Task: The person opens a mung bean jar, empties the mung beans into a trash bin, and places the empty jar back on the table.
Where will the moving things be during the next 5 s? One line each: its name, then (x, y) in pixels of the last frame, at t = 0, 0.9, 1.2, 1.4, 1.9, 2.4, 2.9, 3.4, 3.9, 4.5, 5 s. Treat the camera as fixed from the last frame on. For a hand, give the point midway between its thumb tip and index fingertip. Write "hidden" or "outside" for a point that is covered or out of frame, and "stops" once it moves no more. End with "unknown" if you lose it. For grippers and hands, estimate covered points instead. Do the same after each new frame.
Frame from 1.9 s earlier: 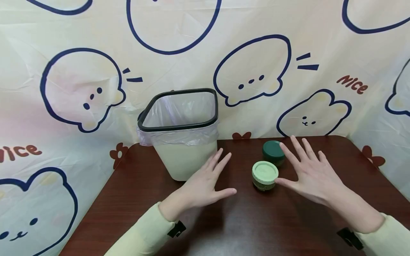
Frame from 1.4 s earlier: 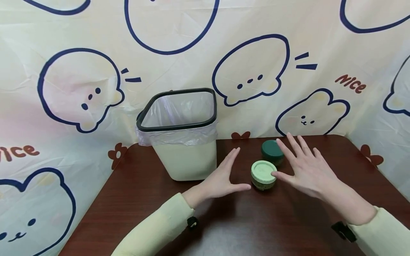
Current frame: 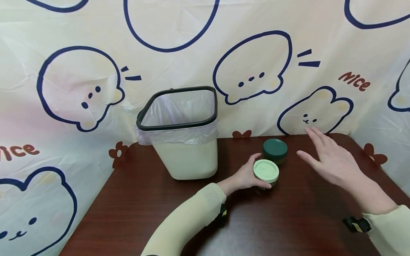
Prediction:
clear mung bean jar: (265, 179) (260, 175) (260, 171) (260, 169) (253, 166) (248, 161) (242, 159) (244, 160) stops
light green jar lid: (266, 170) (261, 167) (263, 164) (264, 164) (257, 161) (253, 156) (248, 156) (252, 157) (254, 159) stops
left hand: (262, 169) (258, 170) (261, 166) (262, 166) (255, 163) (247, 162) (243, 161) (244, 162) (246, 164) stops
right hand: (298, 141) (297, 138) (293, 137) (292, 137) (281, 138) (263, 139) (248, 147) (246, 152) (246, 156) stops

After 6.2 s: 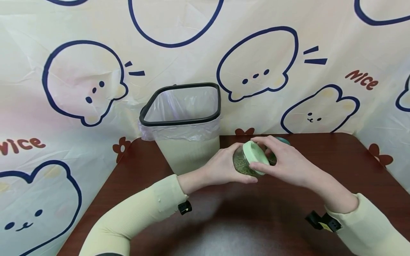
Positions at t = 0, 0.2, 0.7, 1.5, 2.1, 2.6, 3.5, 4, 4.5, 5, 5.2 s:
right hand: (246, 153) (247, 152) (247, 154) (245, 151) (244, 157) (243, 147) (242, 153) (242, 160) (243, 142) (241, 147) (240, 152)

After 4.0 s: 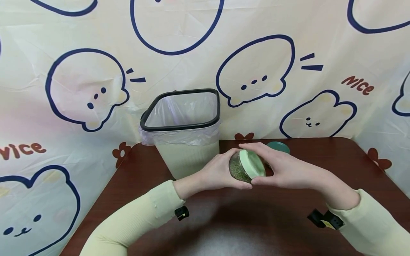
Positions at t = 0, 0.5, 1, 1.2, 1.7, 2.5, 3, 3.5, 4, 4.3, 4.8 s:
right hand: (241, 164) (242, 146) (240, 151) (239, 156) (238, 158) (239, 149) (239, 151) (239, 157) (238, 160) (239, 165) (238, 154)

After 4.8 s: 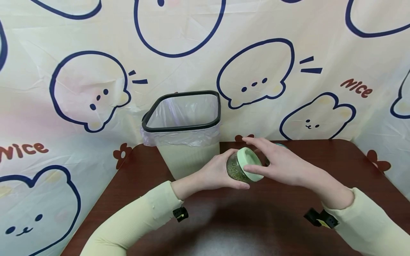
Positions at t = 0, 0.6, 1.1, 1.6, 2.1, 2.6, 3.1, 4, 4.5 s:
clear mung bean jar: (240, 166) (240, 166) (241, 166) (240, 165) (237, 165) (236, 165) (235, 165) (233, 165) (231, 164)
light green jar lid: (250, 164) (249, 161) (252, 162) (266, 154) (289, 165) (305, 182) (307, 191) (307, 193) (310, 193)
left hand: (242, 169) (242, 169) (241, 168) (238, 168) (235, 168) (234, 168) (234, 168) (232, 168) (229, 167)
right hand: (239, 154) (239, 160) (242, 164) (258, 154) (279, 163) (295, 181) (299, 190) (299, 192) (282, 170)

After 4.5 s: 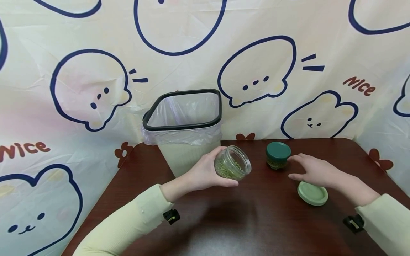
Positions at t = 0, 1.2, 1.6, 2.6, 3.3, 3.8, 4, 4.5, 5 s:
clear mung bean jar: (233, 163) (197, 152) (182, 142) (150, 120) (137, 109) (140, 104) (142, 100) (142, 88) (148, 82)
left hand: (231, 166) (198, 153) (181, 143) (152, 121) (138, 109) (140, 104) (142, 101) (142, 91) (147, 85)
right hand: (283, 169) (238, 113) (220, 102) (189, 115) (189, 116) stops

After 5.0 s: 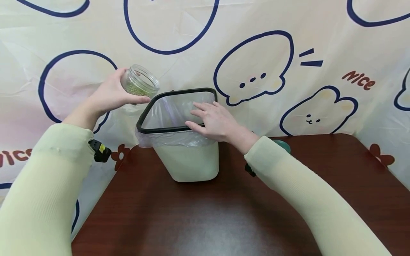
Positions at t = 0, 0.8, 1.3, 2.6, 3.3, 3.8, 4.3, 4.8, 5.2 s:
clear mung bean jar: (140, 82) (150, 77) (149, 83) (148, 88) (148, 86) (148, 89) (149, 88) (149, 87) (147, 84)
left hand: (140, 86) (148, 78) (147, 84) (145, 89) (144, 88) (144, 91) (144, 90) (144, 90) (144, 86)

